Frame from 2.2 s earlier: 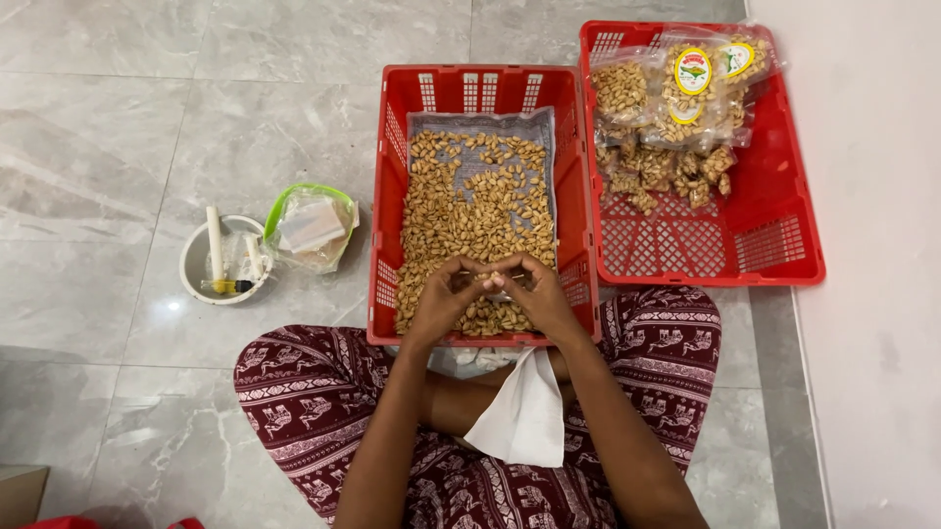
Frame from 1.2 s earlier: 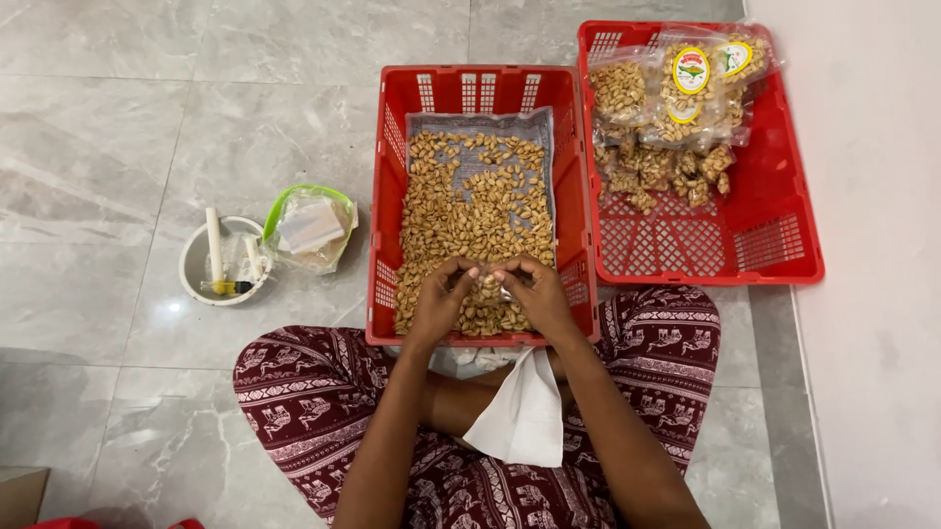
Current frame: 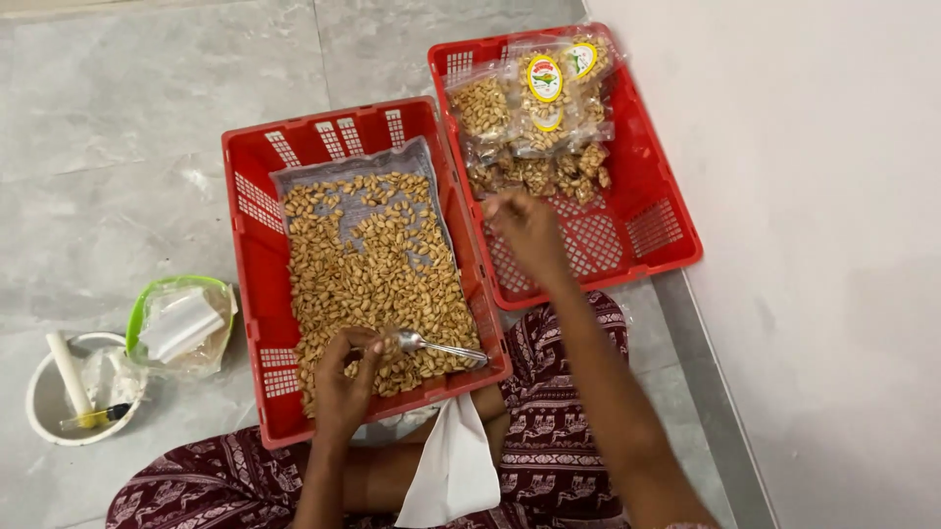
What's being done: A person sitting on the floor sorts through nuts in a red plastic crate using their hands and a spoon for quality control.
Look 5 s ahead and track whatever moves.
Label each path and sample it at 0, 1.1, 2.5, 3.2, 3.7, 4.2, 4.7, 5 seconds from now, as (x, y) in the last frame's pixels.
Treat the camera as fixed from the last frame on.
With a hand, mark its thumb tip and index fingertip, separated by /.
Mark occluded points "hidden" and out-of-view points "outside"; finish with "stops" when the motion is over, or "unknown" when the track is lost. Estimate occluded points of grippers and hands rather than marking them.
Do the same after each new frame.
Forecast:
small clear bag of nuts: (382, 341) (373, 328) (385, 349) (446, 272) (506, 212) (492, 205) stops
left hand: (379, 343)/(377, 345) (369, 336)/(363, 316) (381, 339)/(385, 340) (355, 337)/(368, 324) (373, 337)/(383, 329) stops
right hand: (487, 210)/(481, 215) (504, 138)/(502, 110) (388, 344)/(389, 336) (458, 271)/(455, 265) (516, 207)/(514, 211) (509, 218)/(502, 220) (507, 229)/(494, 215) (500, 237)/(492, 207)

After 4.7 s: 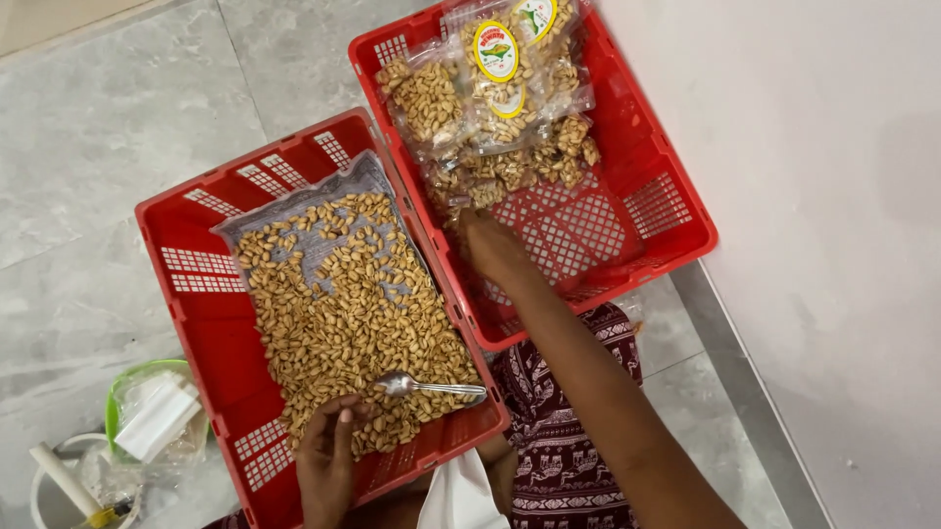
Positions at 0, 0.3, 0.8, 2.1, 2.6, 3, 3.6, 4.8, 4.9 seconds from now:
small clear bag of nuts: (459, 229) (462, 231) (455, 233) (457, 227) (454, 231) (462, 224) (464, 222) (457, 207) (453, 206)
right hand: (484, 252)/(466, 237) (477, 264)/(461, 229) (452, 212)/(460, 214) (461, 242)/(458, 223) (449, 240)/(440, 218) (473, 236)/(466, 211) (490, 239)/(450, 205) (461, 218)/(463, 199) (455, 217)/(456, 199)

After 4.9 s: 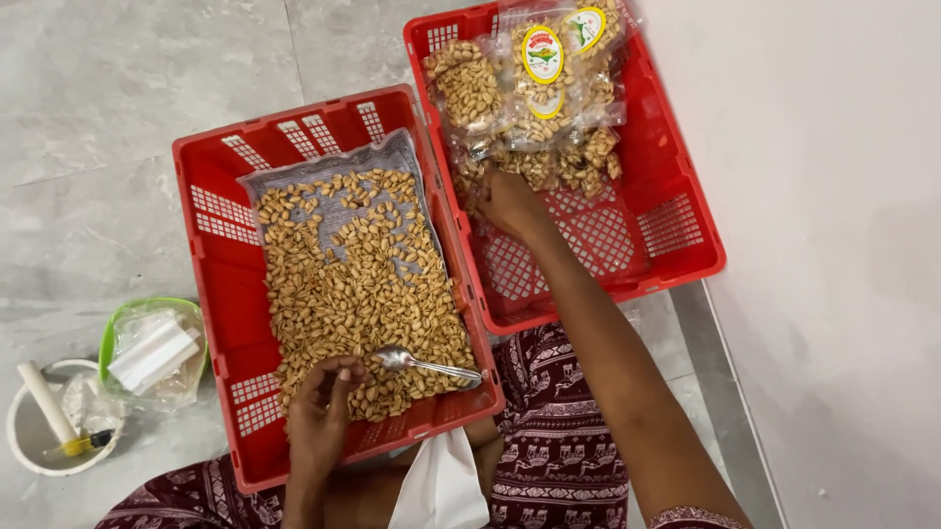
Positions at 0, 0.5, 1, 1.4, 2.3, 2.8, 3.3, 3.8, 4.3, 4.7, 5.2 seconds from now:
metal spoon: (419, 363) (419, 363) (419, 363) (419, 363) (410, 382) (403, 380) (403, 378) (405, 376) (400, 378) (389, 371) (389, 371)
small clear bag of nuts: (473, 197) (468, 192) (473, 192) (512, 193) stops
small clear plastic bag: hidden hidden hidden hidden hidden hidden (160, 359) (154, 365) (179, 386) (332, 404) (349, 385)
left hand: (347, 374)/(356, 362) (348, 376)/(356, 361) (347, 374)/(356, 361) (353, 350)/(361, 339) (212, 333)/(192, 319) (195, 337)/(193, 339) (177, 354)/(176, 354) (154, 359)/(165, 351) (188, 370)/(182, 372) (329, 402)/(328, 397) (330, 391)/(317, 377)
right hand: (478, 204)/(482, 186) (467, 197)/(474, 200) (479, 194)/(480, 187) (487, 260)/(482, 246) (438, 392)/(431, 390) (431, 392)/(424, 390) (427, 392)/(418, 389) (426, 392)/(418, 389) (414, 393)/(404, 383) (346, 396)/(329, 381) (369, 371)/(378, 369)

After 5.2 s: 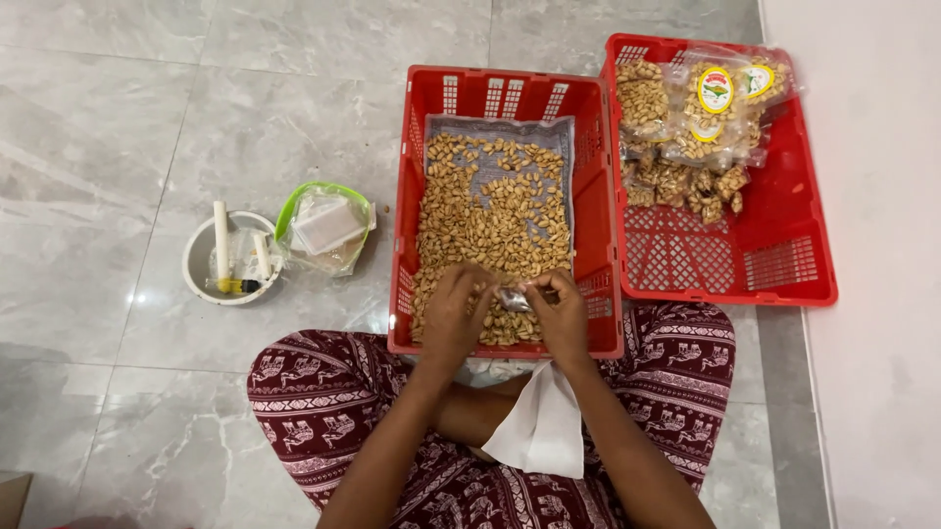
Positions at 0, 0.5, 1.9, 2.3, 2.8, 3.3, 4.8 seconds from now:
left hand: (497, 288)/(494, 271) (521, 294)/(510, 284) (512, 293)/(513, 287) (495, 276)/(480, 251) (485, 277)/(492, 275) (518, 311)/(533, 261) (509, 297)/(512, 278)
right hand: (520, 288)/(527, 290) (519, 292)/(522, 291) (519, 292)/(516, 284) (524, 296)/(519, 280) (523, 287)/(523, 290) (520, 291)/(523, 284) (516, 297)/(505, 291)

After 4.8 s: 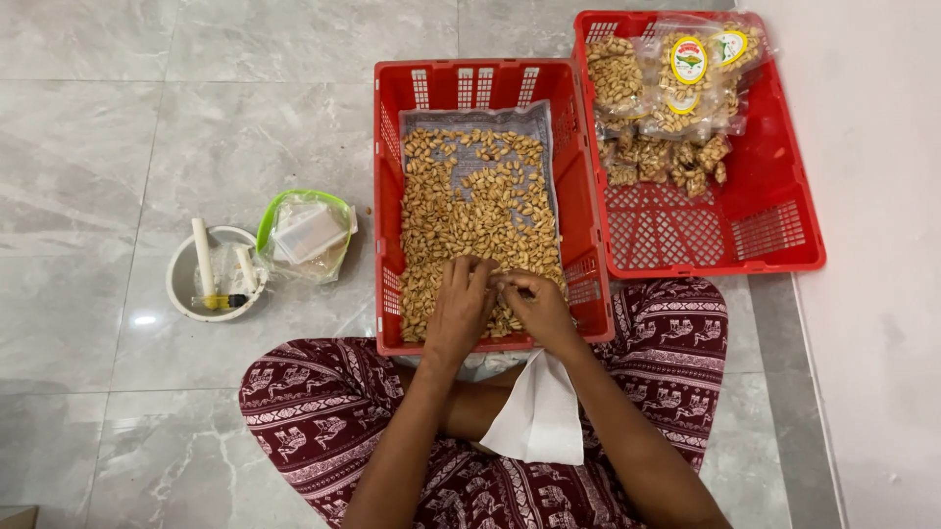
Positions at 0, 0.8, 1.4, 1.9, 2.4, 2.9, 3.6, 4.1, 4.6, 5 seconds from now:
metal spoon: (510, 294) (510, 294) (510, 294) (516, 298) (514, 274) (522, 271) (518, 262) (517, 264) (508, 263) (534, 281)
small clear plastic bag: (496, 281) (493, 281) (494, 279) (474, 281) (471, 276) (471, 274) (467, 276) (468, 274) (471, 274) (458, 271)
left hand: (495, 289)/(495, 269) (488, 290)/(493, 271) (494, 287)/(498, 264) (494, 283)/(495, 254) (492, 281)/(484, 246) (487, 277)/(480, 245) (486, 275)/(471, 245) (485, 275)/(472, 244) (481, 275)/(472, 246) (477, 269)/(467, 245)
right hand: (501, 288)/(489, 283) (496, 291)/(496, 279) (515, 273)/(504, 274) (537, 310)/(534, 301) (543, 293)/(526, 284) (541, 289)/(528, 278) (538, 279)/(530, 267) (539, 280)/(534, 272) (543, 287)/(527, 277) (558, 294)/(543, 290)

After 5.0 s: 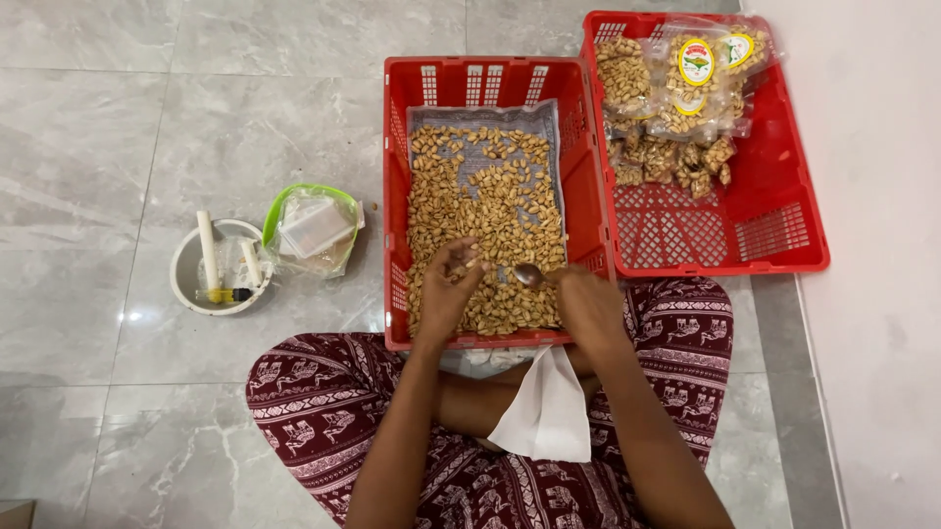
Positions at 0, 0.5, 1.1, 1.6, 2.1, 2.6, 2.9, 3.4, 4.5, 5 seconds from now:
metal spoon: (541, 278) (533, 301) (535, 245) (520, 246) (587, 225) (545, 239) (501, 256) (524, 254) (543, 247) (539, 248)
small clear plastic bag: (466, 266) (463, 265) (479, 268) (482, 267) (484, 275) (493, 280) stops
left hand: (485, 265)/(474, 241) (483, 266)/(471, 237) (488, 278)/(487, 248) (495, 280)/(482, 240) (505, 284)/(498, 263) (522, 289)/(521, 272) (515, 298)/(512, 268) (512, 304)/(512, 268) (513, 301)/(511, 264) (510, 297)/(511, 264)
right hand: (564, 291)/(549, 287) (543, 308)/(528, 306) (563, 270)/(545, 249) (554, 264)/(533, 252) (572, 244)/(562, 236) (532, 250)/(528, 245) (509, 270)/(508, 261) (519, 271)/(519, 262) (537, 254)/(529, 257) (530, 256)/(519, 258)

